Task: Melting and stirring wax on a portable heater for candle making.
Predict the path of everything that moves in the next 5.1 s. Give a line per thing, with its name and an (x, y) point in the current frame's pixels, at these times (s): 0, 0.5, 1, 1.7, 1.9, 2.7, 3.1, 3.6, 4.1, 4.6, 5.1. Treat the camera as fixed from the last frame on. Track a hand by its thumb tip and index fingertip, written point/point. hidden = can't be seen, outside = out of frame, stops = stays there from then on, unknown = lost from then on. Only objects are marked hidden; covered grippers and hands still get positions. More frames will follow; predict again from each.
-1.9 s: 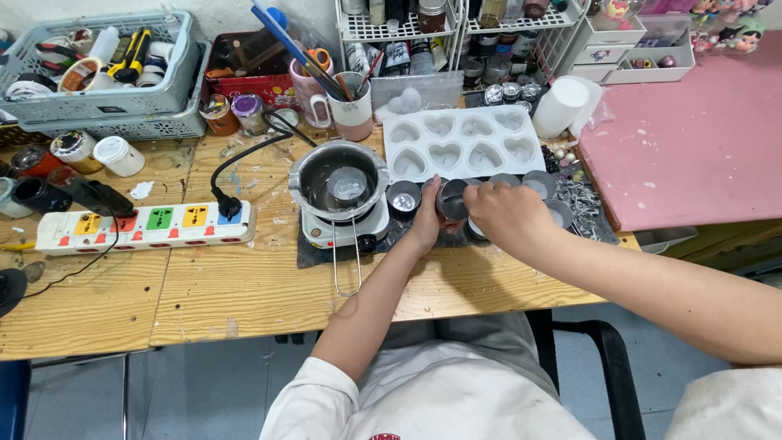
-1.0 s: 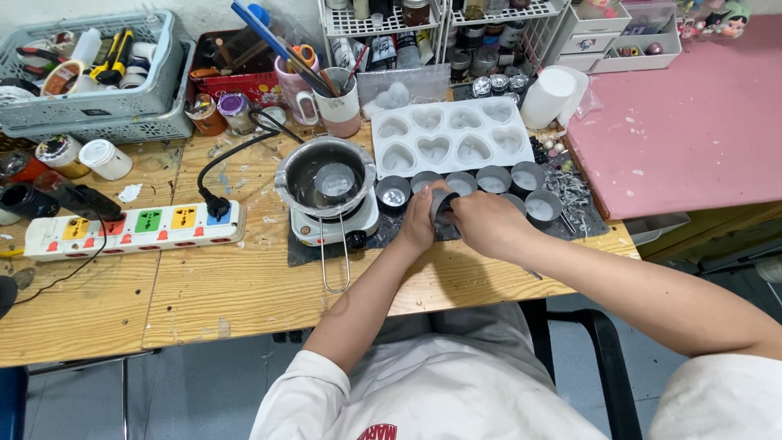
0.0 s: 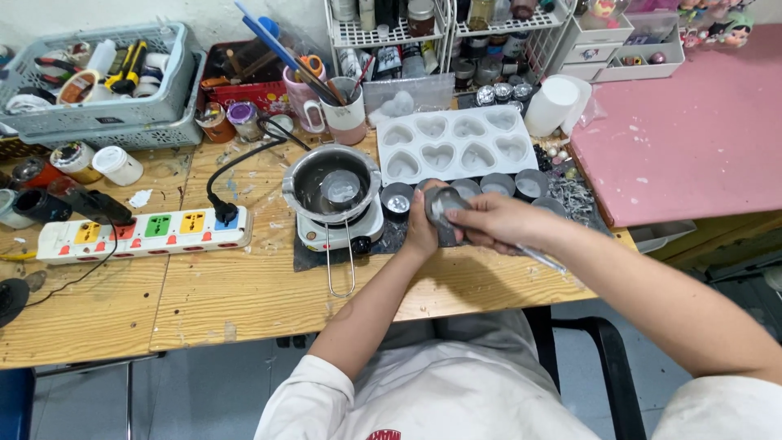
metal spoon: (499, 233) (362, 174) (405, 160) (458, 205) (462, 211) (473, 228) (464, 221) (419, 172) (368, 166) (451, 186) (455, 204)
small metal cup: (441, 205) (455, 220) (445, 200) (448, 202) (451, 209) (452, 215) (450, 214) (443, 201) (445, 207) (439, 192) (446, 202)
left hand: (415, 189)/(448, 197) (446, 212)/(448, 203) (421, 178)/(448, 195) (425, 178)/(449, 208) (430, 184)/(459, 199) (434, 191)/(459, 205) (435, 189)/(455, 216) (424, 173)/(445, 188) (425, 178)/(447, 199) (416, 175)/(450, 192) (430, 175)/(454, 207)
right hand: (450, 214)/(464, 238) (348, 190)/(382, 169) (402, 170)/(418, 159) (480, 209)/(483, 207) (481, 218)/(482, 219) (463, 228)/(475, 232) (456, 228)/(469, 231) (393, 164)/(414, 188) (347, 186)/(385, 165) (472, 188)/(468, 182) (476, 209)/(480, 206)

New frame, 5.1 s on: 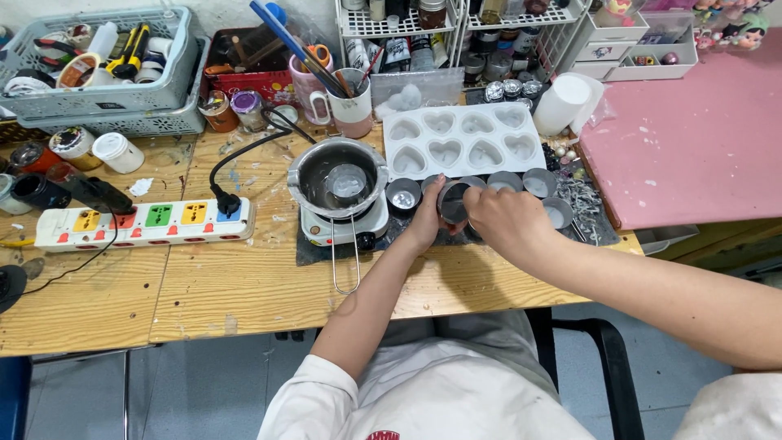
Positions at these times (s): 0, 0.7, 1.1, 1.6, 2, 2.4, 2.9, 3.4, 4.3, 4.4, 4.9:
metal spoon: (464, 205) (494, 250) (497, 244) (488, 221) (382, 173) (440, 156) (462, 205) (460, 211) (499, 249) (499, 241) (458, 184)
small metal cup: (455, 203) (450, 210) (454, 206) (437, 200) (452, 208) (446, 199) (453, 204) (450, 207) (449, 210) (448, 206) (435, 201)
left hand: (439, 175)/(462, 208) (430, 187)/(455, 201) (435, 184)/(459, 198) (417, 185)/(445, 192) (430, 186)/(448, 194) (423, 175)/(457, 184) (434, 179)/(452, 216) (430, 179)/(456, 199) (430, 191)/(455, 195) (425, 188)/(456, 194) (409, 178)/(451, 193)
right hand: (485, 211)/(490, 208) (459, 223)/(469, 227) (457, 222)/(469, 225) (443, 199)/(452, 224) (361, 194)/(388, 168) (421, 168)/(445, 159) (481, 212)/(485, 210) (476, 223)/(475, 219) (448, 218)/(462, 234) (448, 214)/(458, 235) (408, 165)/(422, 189)

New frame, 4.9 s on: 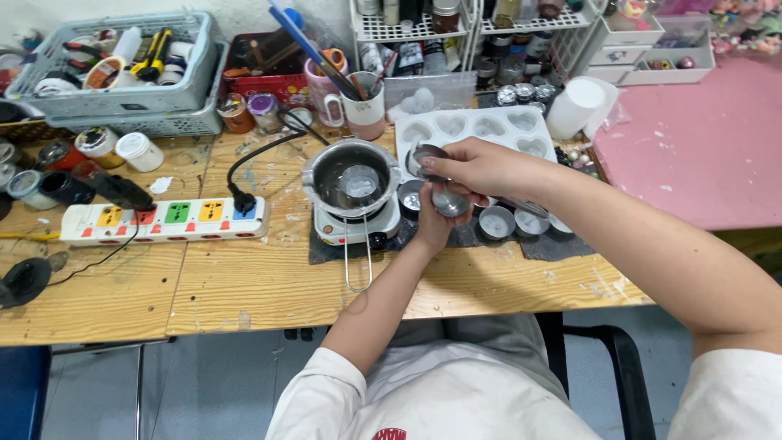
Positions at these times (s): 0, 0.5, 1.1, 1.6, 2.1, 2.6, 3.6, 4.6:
metal spoon: (474, 183) (382, 173) (470, 147) (515, 194) (513, 199) (526, 219) (516, 218) (368, 149)
small metal cup: (450, 200) (462, 202) (460, 196) (480, 209) (460, 229) (459, 242) stops
small metal cup: (359, 182) (359, 182) (359, 182) (359, 182) (359, 182) (359, 182) (359, 182) (340, 183)
left hand: (425, 177)/(466, 193) (431, 174)/(469, 191) (436, 172)/(468, 205) (473, 182)/(485, 188) (455, 213)/(450, 223) (459, 205)/(450, 194) (477, 221)/(458, 194) (356, 237)/(366, 259)
right hand: (425, 163)/(439, 188) (372, 192)/(410, 174) (456, 170)/(477, 156) (502, 203)/(512, 200) (498, 205)/(499, 196) (519, 205)/(508, 215) (576, 218)/(554, 219) (388, 172)/(381, 155)

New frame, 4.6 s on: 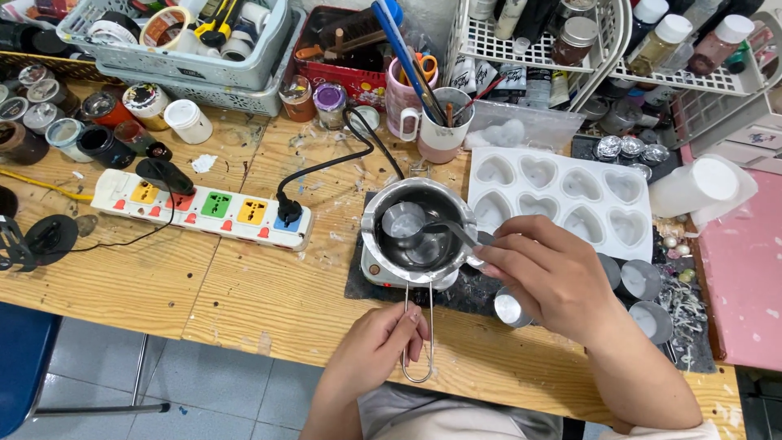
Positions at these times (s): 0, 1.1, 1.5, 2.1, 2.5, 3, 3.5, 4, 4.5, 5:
metal spoon: (464, 235) (456, 241) (445, 245) (454, 253) (447, 251) (442, 250) (441, 247) (440, 231) (442, 234) (445, 237)
small metal cup: (403, 221) (427, 229) (408, 235) (422, 233) (411, 239) (404, 232) (405, 234) (407, 224) (415, 225) (418, 226)
left hand: (416, 313)/(422, 339) (411, 308)/(419, 333) (416, 299)/(442, 323) (429, 298)/(431, 327) stops
right hand: (482, 270)/(480, 251) (465, 267)/(464, 251) (463, 262)/(455, 246) (467, 250)/(463, 243) (461, 257)/(455, 246) (454, 257)/(449, 243) (455, 254)/(451, 242) (455, 243)/(450, 233) (455, 246)/(454, 235) (449, 248)/(448, 236)

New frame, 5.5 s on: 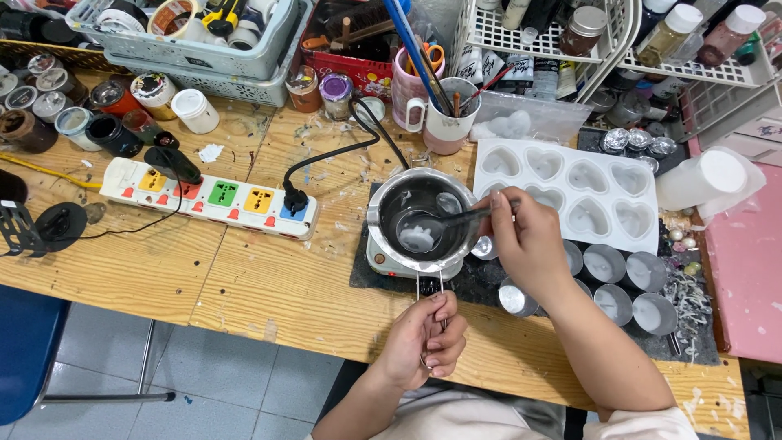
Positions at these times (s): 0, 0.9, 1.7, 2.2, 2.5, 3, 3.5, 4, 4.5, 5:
metal spoon: (464, 216) (465, 196) (462, 227) (459, 209) (471, 199) (488, 196) (505, 207) (517, 206) (509, 203) (478, 216)
small metal cup: (418, 232) (419, 234) (416, 232) (405, 225) (412, 212) (439, 202) (461, 207) (438, 235) stops
right hand: (493, 200)/(482, 208) (504, 190)/(491, 188) (490, 210)/(475, 220) (513, 178)/(490, 196) (523, 174)/(503, 187) (552, 175)/(530, 187) (569, 194)/(549, 202) (581, 195)/(556, 204) (582, 221)/(559, 217) (505, 230)/(500, 221)

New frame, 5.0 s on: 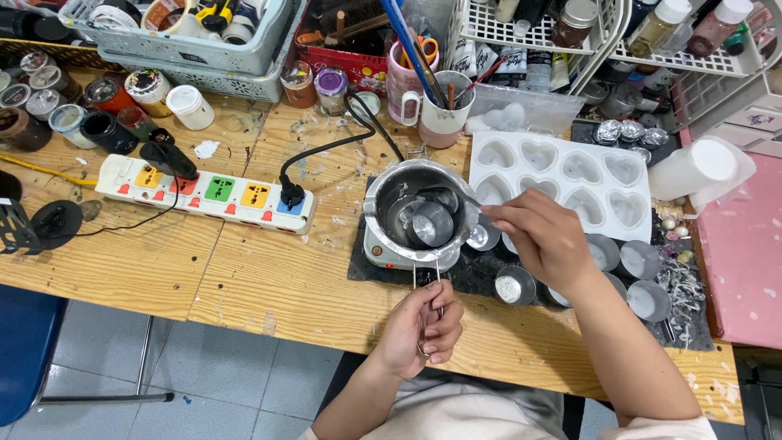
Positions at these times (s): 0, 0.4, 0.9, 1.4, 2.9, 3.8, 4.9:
metal spoon: (472, 205) (454, 189) (446, 192) stops
small metal cup: (430, 224) (430, 224) (430, 224) (430, 224) (430, 224) (425, 229) (437, 171)
metal tweezers: (667, 330) (667, 330) hidden hidden (449, 223) (445, 212) (451, 190)
right hand: (498, 218)/(492, 209) (493, 201)/(497, 168) (706, 254)/(712, 253) (665, 326)/(673, 315) (447, 234)/(454, 216) (441, 215)/(442, 201) (474, 225)/(455, 226)

